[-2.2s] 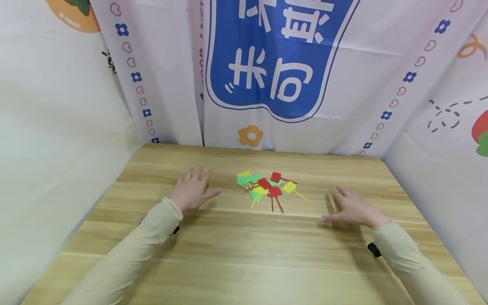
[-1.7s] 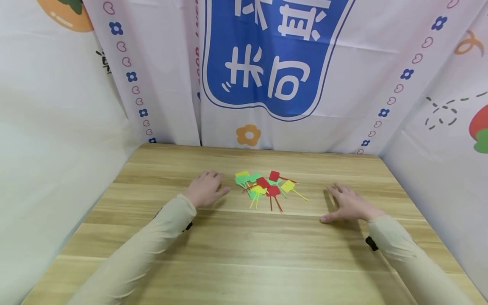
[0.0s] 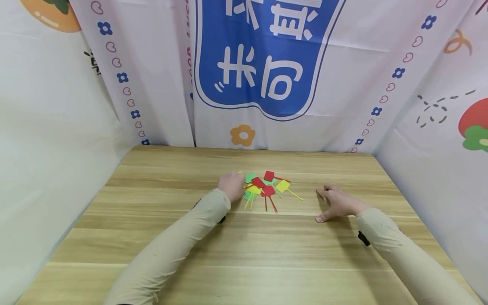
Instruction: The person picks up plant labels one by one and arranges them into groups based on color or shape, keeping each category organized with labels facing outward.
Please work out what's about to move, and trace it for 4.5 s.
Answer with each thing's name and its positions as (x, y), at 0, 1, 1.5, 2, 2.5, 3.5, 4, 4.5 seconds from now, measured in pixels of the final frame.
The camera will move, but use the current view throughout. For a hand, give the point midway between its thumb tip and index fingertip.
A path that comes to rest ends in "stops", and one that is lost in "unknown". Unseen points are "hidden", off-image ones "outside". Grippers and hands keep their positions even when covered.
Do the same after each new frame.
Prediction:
red plant label: (256, 183) (255, 179) (250, 175) (231, 177) (216, 194) (218, 212) (217, 208) (219, 207)
left hand: (234, 188) (234, 188) (232, 192) (219, 197) (200, 214) (204, 229) (206, 223) (207, 206)

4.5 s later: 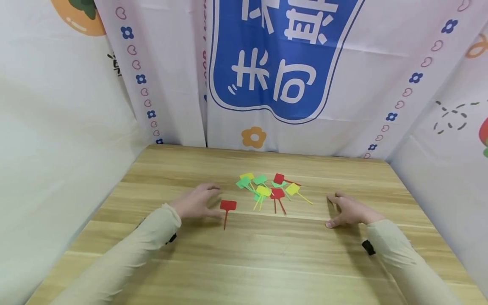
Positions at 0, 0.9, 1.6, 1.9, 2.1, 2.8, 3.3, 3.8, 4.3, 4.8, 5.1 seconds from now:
red plant label: (278, 196) (278, 196) (278, 196) (278, 196) (278, 195) (282, 194) (274, 193) (272, 203) (268, 211) (258, 208) (254, 204)
right hand: (318, 210) (316, 205) (287, 209) (282, 212) (280, 212) (280, 211) (276, 206) (271, 215) (268, 224) (258, 222) (252, 218)

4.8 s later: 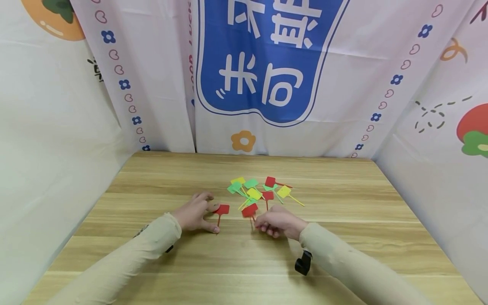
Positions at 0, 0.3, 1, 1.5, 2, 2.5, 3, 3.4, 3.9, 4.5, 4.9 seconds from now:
right hand: (250, 227) (245, 223) (242, 231) (238, 232) (236, 232) (237, 233) (251, 219) (266, 209) (277, 200) (267, 211) (262, 217)

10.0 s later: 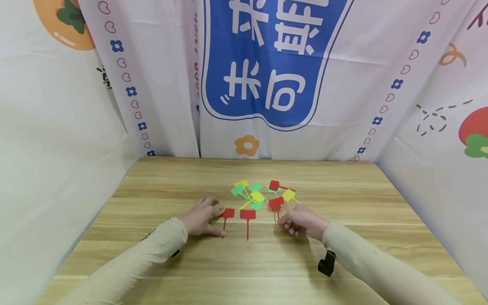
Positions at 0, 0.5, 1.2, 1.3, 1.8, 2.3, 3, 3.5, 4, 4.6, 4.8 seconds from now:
red plant label: (276, 206) (271, 212) (270, 216) stops
right hand: (273, 224) (271, 231) (269, 237) (269, 238) (269, 238) (267, 239) stops

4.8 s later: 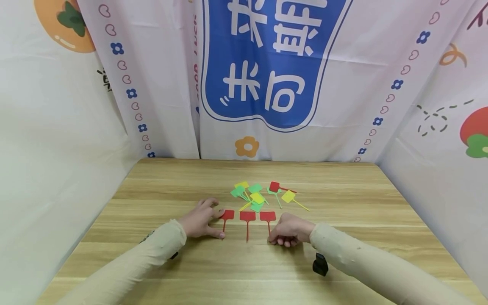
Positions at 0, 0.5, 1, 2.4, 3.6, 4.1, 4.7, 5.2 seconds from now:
right hand: (265, 242) (267, 237) (282, 206) (281, 186) (277, 189) stops

